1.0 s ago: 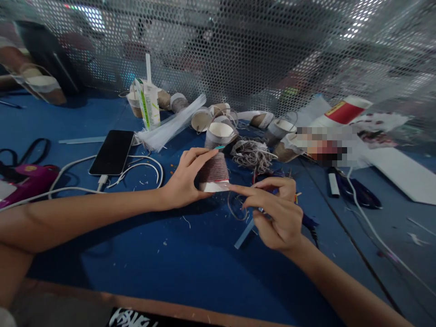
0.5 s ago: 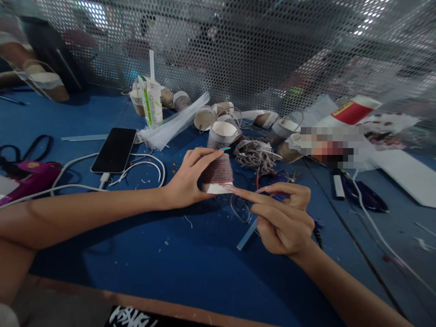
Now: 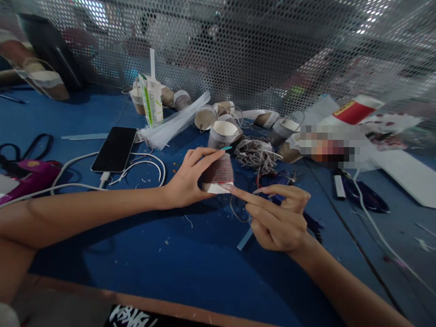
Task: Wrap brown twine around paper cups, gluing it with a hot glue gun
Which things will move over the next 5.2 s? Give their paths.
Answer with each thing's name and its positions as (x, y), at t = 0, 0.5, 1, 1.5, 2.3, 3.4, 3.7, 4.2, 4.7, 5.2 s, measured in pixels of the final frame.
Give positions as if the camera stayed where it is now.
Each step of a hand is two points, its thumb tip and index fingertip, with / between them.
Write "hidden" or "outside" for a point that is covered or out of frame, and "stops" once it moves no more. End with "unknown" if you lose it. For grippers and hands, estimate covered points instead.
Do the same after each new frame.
left hand: (221, 188)/(228, 151) (218, 186)/(228, 151) (222, 189)/(229, 153) (222, 189)/(230, 155) (221, 188)/(230, 155) (224, 189)/(227, 152) (225, 192)/(229, 155) (222, 188)/(229, 155) (224, 191)/(225, 142) (224, 194)/(218, 145)
right hand: (255, 207)/(246, 215) (240, 206)/(240, 217) (263, 204)/(253, 212) (262, 205)/(255, 219) (255, 212)/(245, 223) (267, 203)/(263, 213) (253, 209)/(249, 219) (255, 222)/(244, 232) (268, 205)/(262, 215) (286, 184)/(285, 187)

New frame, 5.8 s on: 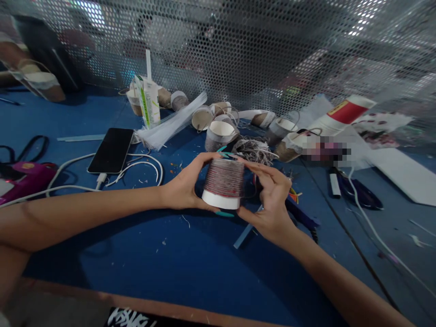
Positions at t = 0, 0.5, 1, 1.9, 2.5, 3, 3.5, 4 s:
twine-wrapped paper cup: (223, 183) (216, 169) (217, 168) (208, 157) (213, 165) (217, 168) (219, 177) (212, 161)
blue hot glue gun: (292, 206) (292, 206) (292, 206) (292, 206) (292, 206) (290, 199) (341, 190) hidden
left hand: (219, 213)/(223, 157) (220, 193)/(211, 148) (220, 194)/(209, 147) (215, 177)/(198, 136) (218, 193)/(199, 142) (218, 189)/(210, 147) (213, 195)/(216, 160) (216, 182)/(201, 145)
right hand: (230, 200)/(253, 164) (250, 218)/(244, 217) (260, 194)/(260, 191) unknown

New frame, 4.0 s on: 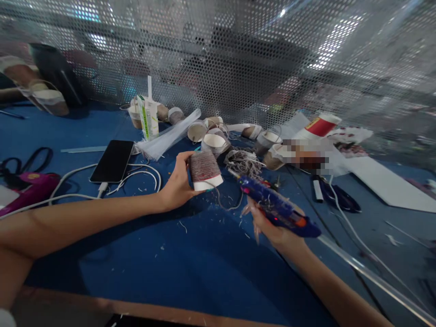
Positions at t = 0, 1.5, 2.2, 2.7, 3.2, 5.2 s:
blue hot glue gun: hidden hidden (268, 212) (268, 206) (280, 202) (277, 200)

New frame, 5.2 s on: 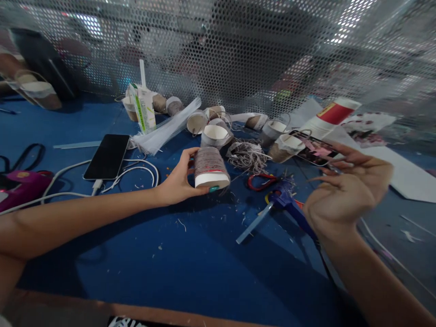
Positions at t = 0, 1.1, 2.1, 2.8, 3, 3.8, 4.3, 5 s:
twine-wrapped paper cup: (211, 169) (211, 172) (211, 175) (212, 172) (213, 173) (213, 175) (218, 185) (211, 168)
left hand: (211, 191)/(203, 153) (212, 193)/(206, 153) (215, 191)/(213, 156) (214, 193)/(207, 151) (215, 195)/(209, 153) (213, 206)/(207, 155) (211, 222)/(216, 158) (211, 189)/(199, 144)

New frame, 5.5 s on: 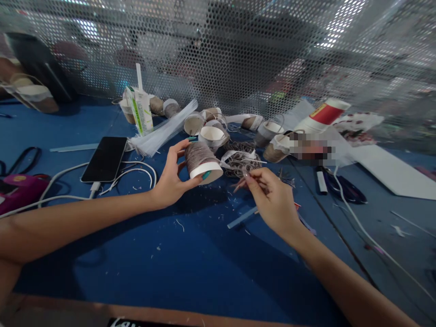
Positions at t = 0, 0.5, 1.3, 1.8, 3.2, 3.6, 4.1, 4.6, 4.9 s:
twine-wrapped paper cup: (202, 162) (202, 162) (212, 186) (222, 207) (203, 161) (210, 174) (210, 170) (188, 144) (208, 163)
blue hot glue gun: (294, 201) (294, 201) (294, 201) (294, 201) (294, 201) (294, 201) (294, 201) (303, 197) (311, 184)
tangled bundle of brown twine: (240, 162) (246, 153) (245, 126) (246, 123) (244, 129) stops
left hand: (202, 177)/(188, 144) (198, 190)/(180, 143) unknown
right hand: (244, 176)/(244, 183) (256, 149)/(253, 153) (251, 111)/(249, 114) (245, 114)/(246, 107) (262, 196)/(252, 195) (218, 189)/(217, 146) (264, 203)/(286, 202) (287, 195)/(295, 193) (271, 181)/(270, 189)

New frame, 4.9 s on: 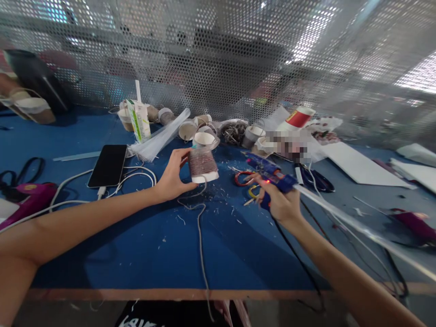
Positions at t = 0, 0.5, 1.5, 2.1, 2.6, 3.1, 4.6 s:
blue hot glue gun: (271, 174) (243, 179) (232, 187) (230, 184) (228, 186) (218, 188) (208, 189)
left hand: (198, 182)/(193, 151) (196, 184)/(202, 154) (197, 183)/(200, 155) (196, 182)/(198, 154) (198, 183)/(200, 154) (201, 185)/(202, 154) (195, 180)/(203, 152)
right hand: (255, 177)/(255, 183) (236, 193)/(238, 198) (230, 199)/(234, 207) (234, 199)/(240, 208) (233, 202)/(239, 209) stops

